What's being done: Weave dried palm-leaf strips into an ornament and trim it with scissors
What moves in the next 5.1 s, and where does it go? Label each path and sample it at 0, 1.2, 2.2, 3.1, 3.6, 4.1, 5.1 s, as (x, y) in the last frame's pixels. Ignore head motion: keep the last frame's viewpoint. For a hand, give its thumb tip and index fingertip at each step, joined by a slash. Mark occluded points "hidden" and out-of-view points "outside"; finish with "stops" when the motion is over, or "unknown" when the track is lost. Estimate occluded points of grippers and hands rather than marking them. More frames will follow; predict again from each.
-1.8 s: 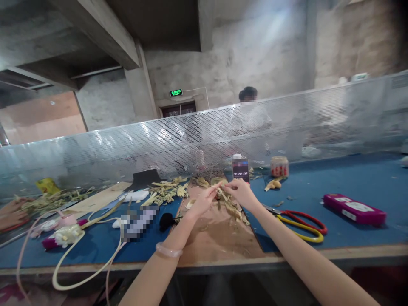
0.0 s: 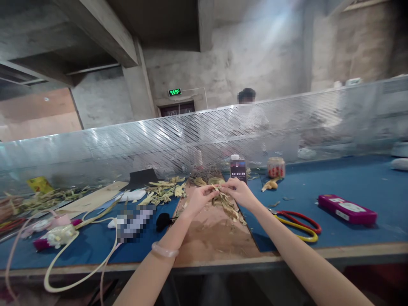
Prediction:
left hand: (218, 192)/(220, 187) (215, 189)/(217, 185) (214, 187)/(217, 185) (215, 189)/(219, 187) (215, 191)/(219, 190) (219, 194)/(214, 177) (217, 193)/(220, 196)

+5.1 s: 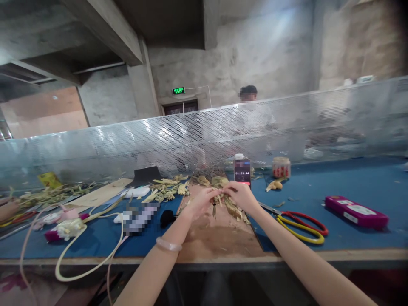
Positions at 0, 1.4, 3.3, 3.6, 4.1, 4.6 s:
woven palm-leaf ornament with black cord: (218, 196) (133, 227) (134, 237) (131, 233) (132, 237) (140, 238)
scissors with red and yellow handles: (292, 222) (292, 222) (267, 234) (183, 263) (173, 265) (169, 256)
left hand: (221, 191)/(224, 194) (145, 209)/(141, 217) (147, 217)/(147, 229) (142, 217)/(143, 227) (139, 220)/(138, 231) (149, 223)/(147, 234)
right hand: (225, 189)/(222, 193) (175, 210)/(175, 212) (256, 222)/(253, 231) (180, 249)/(178, 278) (172, 249)/(169, 280) (169, 237)/(163, 267)

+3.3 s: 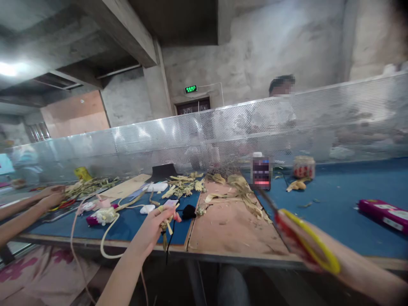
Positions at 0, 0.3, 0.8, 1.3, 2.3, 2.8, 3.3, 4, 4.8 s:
woven palm-leaf ornament with black cord: (166, 223) (163, 219) (163, 223) (169, 224) (169, 225) (169, 224) (171, 191) (231, 203) (239, 209)
scissors with red and yellow handles: (293, 229) (212, 249) (203, 250) (198, 242) (197, 242) (201, 237) (250, 203) (280, 206) (280, 206)
left hand: (176, 207)/(176, 217) (171, 206)/(172, 215) (167, 209)/(168, 218) (176, 212)/(175, 222) (177, 213)/(178, 223) (176, 212)/(177, 222) (178, 181)/(180, 186) (233, 190)/(235, 195) (246, 207)/(247, 208)
right hand: (280, 218)/(277, 227) (207, 237)/(206, 262) (199, 236)/(197, 262) (195, 226)/(191, 251) (196, 225)/(192, 253) (198, 224)/(193, 248) (246, 205)/(254, 206) (237, 201)/(234, 207) (249, 206)/(248, 209)

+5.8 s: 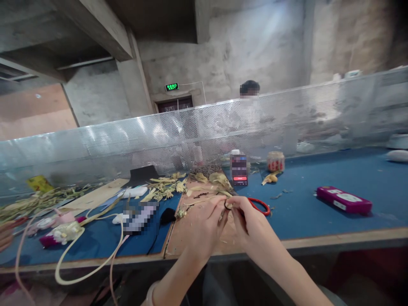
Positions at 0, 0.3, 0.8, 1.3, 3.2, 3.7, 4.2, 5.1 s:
woven palm-leaf ornament with black cord: (225, 209) (225, 212) (222, 213) (218, 215) (213, 212) stops
left hand: (225, 213)/(231, 204) (225, 214)/(231, 207) (224, 214)/(230, 211) (224, 212)/(229, 211) (217, 202)/(220, 209) (217, 202)/(218, 210) (215, 202)/(219, 208) (214, 201)/(215, 207)
right hand: (233, 211)/(226, 205) (231, 213)/(225, 203) (230, 211)/(225, 211) (228, 213)/(220, 216) (222, 210)/(220, 206) (221, 215)/(215, 212) (223, 215)/(216, 201) (222, 216)/(220, 220)

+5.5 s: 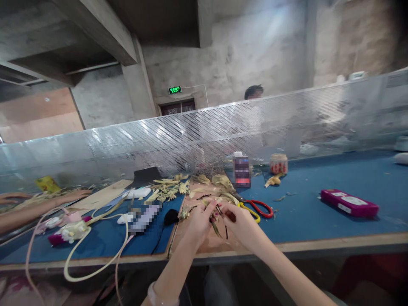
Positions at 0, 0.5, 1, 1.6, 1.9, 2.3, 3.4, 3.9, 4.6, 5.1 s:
woven palm-leaf ornament with black cord: (214, 216) (210, 217) (209, 217) (213, 217) (211, 214) (210, 214) (212, 218) (212, 221) (213, 225) (216, 222)
left hand: (217, 201)/(219, 204) (213, 200)/(218, 204) (212, 203)/(214, 204) (219, 205)/(220, 207) (219, 205)/(217, 205) (215, 202)/(215, 203) (217, 205)/(218, 208) (222, 209)/(222, 206) (223, 214)/(223, 212) (222, 208)/(223, 210)
right hand: (225, 217)/(222, 221) (225, 216)/(219, 220) (226, 217)/(222, 222) (230, 216)/(228, 220) (229, 213)/(226, 217) (225, 213)/(220, 213) (222, 218)/(216, 216) (222, 217)/(218, 215) (226, 214)/(220, 221) (226, 219)/(220, 217)

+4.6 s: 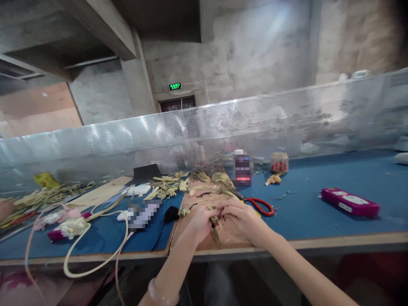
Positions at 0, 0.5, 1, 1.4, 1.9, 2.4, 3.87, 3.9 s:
woven palm-leaf ornament with black cord: (214, 223) (216, 220) (218, 222) (219, 221) (222, 219) (225, 226) (227, 231) (227, 231)
left hand: (224, 212)/(224, 210) (223, 206)/(224, 207) (223, 208)/(226, 210) (223, 209)/(224, 207) (221, 211)/(218, 206) (221, 213)/(220, 209) (223, 222)/(224, 216) (223, 222)/(224, 216)
right hand: (227, 212)/(221, 219) (227, 217)/(221, 215) (229, 221)/(221, 216) (229, 217)/(223, 217) (232, 210)/(226, 212) (232, 210)/(231, 215) (240, 219)/(236, 220) (239, 219)/(235, 220)

